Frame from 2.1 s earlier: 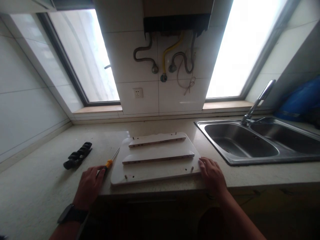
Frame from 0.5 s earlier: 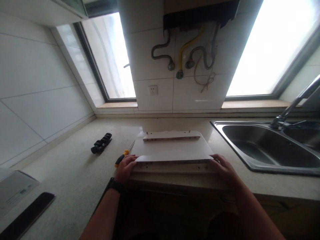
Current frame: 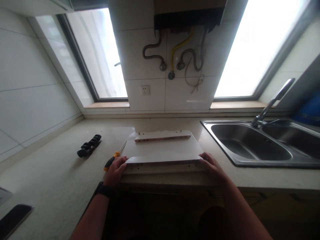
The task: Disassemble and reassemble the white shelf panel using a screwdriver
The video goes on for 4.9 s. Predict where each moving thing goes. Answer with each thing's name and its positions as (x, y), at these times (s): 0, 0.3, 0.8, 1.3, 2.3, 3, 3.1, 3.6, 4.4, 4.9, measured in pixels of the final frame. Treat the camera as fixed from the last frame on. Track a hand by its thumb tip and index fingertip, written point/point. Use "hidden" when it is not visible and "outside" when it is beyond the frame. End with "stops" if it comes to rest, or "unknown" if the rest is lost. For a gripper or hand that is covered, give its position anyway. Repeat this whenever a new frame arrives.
white scalloped rail: (163, 157) (162, 157) (161, 158) (161, 158) (164, 158) (164, 158) (164, 157) (164, 162) stops
left hand: (127, 162)/(128, 164) (126, 162)/(128, 162) (126, 163)/(128, 161) (127, 164)/(128, 163) (127, 162)/(129, 162) (126, 161)/(129, 161) (126, 161)/(129, 161) (128, 164)/(127, 163) (130, 166)/(130, 163) (131, 167)/(129, 166)

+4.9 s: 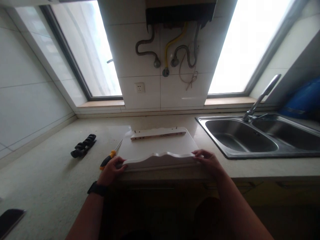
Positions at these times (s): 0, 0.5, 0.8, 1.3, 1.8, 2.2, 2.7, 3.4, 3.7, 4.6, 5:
white shelf panel: (159, 145) (159, 145) (159, 145) (159, 145) (162, 149) (167, 153) (175, 161) (177, 156) (175, 158) (167, 155) (162, 153)
white scalloped rail: (159, 159) (160, 161) (161, 162) (161, 164) (162, 165) (162, 173) (163, 177) (165, 168) (160, 168) (147, 156) (142, 150)
white scalloped rail: (158, 133) (158, 133) (158, 133) (158, 133) (163, 136) (169, 139) (181, 145) (183, 141) (182, 142) (179, 142) (176, 142)
left hand: (127, 165)/(125, 164) (127, 166)/(126, 164) (128, 166)/(126, 164) (134, 173)/(133, 156) (137, 174)/(141, 159) (140, 172)/(141, 159) (145, 162)/(143, 150) (156, 164)/(157, 150) (162, 178)/(158, 160) (156, 170)/(158, 155) (146, 166)/(153, 154)
right hand: (194, 158)/(197, 158) (194, 160)/(197, 159) (197, 164)/(197, 159) (188, 173)/(184, 155) (183, 173)/(179, 158) (188, 187)/(181, 168) (194, 207)/(182, 184) (215, 196)/(201, 185) (206, 199)/(194, 189) (196, 188)/(194, 177) (204, 186)/(200, 175)

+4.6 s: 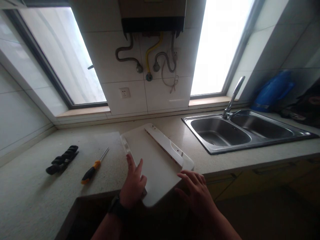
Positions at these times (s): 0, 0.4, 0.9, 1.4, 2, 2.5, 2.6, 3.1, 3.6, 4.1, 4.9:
white shelf panel: (153, 158) (147, 157) (147, 157) (145, 160) (138, 165) (138, 164) (138, 165) (138, 165) (138, 165) (138, 164) (136, 167)
white scalloped rail: (131, 162) (126, 156) (126, 155) (124, 156) (120, 157) (116, 158) (116, 158) (117, 158) (116, 158) (116, 160) (113, 162)
white scalloped rail: (164, 143) (162, 144) (161, 144) (161, 147) (157, 161) (156, 161) (156, 161) (156, 161) (156, 161) (156, 161) (154, 166)
left hand: (142, 175)/(144, 159) (131, 172)/(138, 159) (131, 172)/(139, 162) (127, 175)/(134, 170) unknown
right hand: (180, 187)/(178, 176) (188, 184)/(184, 174) (185, 180)/(179, 167) (182, 187)/(177, 176) (166, 211)/(169, 198) (166, 212)/(169, 197) (166, 212)/(170, 195) (167, 213)/(172, 195) (169, 212)/(175, 196) (181, 183)/(181, 184) (182, 182)/(180, 185)

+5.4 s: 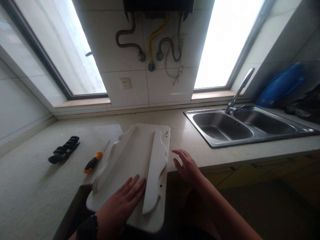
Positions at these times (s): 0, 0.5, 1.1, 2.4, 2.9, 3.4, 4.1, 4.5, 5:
white shelf panel: (138, 163) (138, 163) (144, 154) (153, 144) (152, 142) stops
white scalloped rail: (116, 153) (116, 153) (129, 137) (151, 129) (151, 126) stops
white scalloped rail: (157, 165) (156, 166) (154, 161) (154, 161) (149, 156) (149, 157) (148, 156) (153, 155) (151, 154)
left hand: (126, 212)/(148, 187) (122, 224)/(147, 188) (117, 188)/(132, 171) (120, 187)/(119, 165) (114, 172)/(112, 155) (110, 166)/(111, 157) (110, 161)/(110, 153) (115, 163)/(116, 159) (115, 157)/(116, 161)
right hand: (175, 160)/(172, 153) (167, 133)/(165, 130) (179, 140)/(180, 137) (195, 169)/(201, 156) (185, 167)/(192, 160) (186, 153)/(181, 144) (185, 151)/(182, 145) (191, 149)/(189, 152) (187, 148)/(188, 157)

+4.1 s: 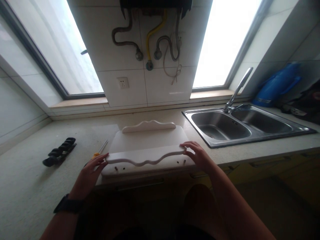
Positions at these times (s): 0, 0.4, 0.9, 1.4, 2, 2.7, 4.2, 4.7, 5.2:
white shelf panel: (149, 142) (149, 142) (149, 142) (149, 142) (149, 142) (149, 142) (150, 147) (153, 152) (153, 153)
white scalloped rail: (146, 157) (151, 156) (149, 154) (150, 154) (149, 155) (150, 158) (150, 169) (153, 177) (155, 176)
left hand: (107, 163)/(108, 154) (112, 165)/(114, 160) (112, 159)/(113, 162) (112, 159)/(114, 163) (112, 160)/(112, 166) (110, 166)/(111, 162) (114, 179)/(110, 169) (121, 190)/(109, 168) (135, 184)/(131, 169)
right hand: (184, 152)/(181, 146) (190, 150)/(187, 152) (186, 148)/(186, 157) (186, 148)/(186, 156) (185, 149)/(185, 157) (186, 153)/(184, 155) (190, 166)/(189, 165) (188, 185)/(191, 169) (192, 181)/(187, 169)

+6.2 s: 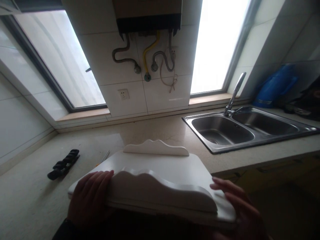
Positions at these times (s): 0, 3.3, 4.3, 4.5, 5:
white shelf panel: (154, 167) (149, 151) stops
left hand: (119, 200)/(113, 174) (141, 124)/(137, 128) (138, 139)/(138, 133) (141, 160)/(144, 147) (143, 180)/(149, 159)
right hand: (213, 227)/(222, 191) (193, 142)/(193, 153) unknown

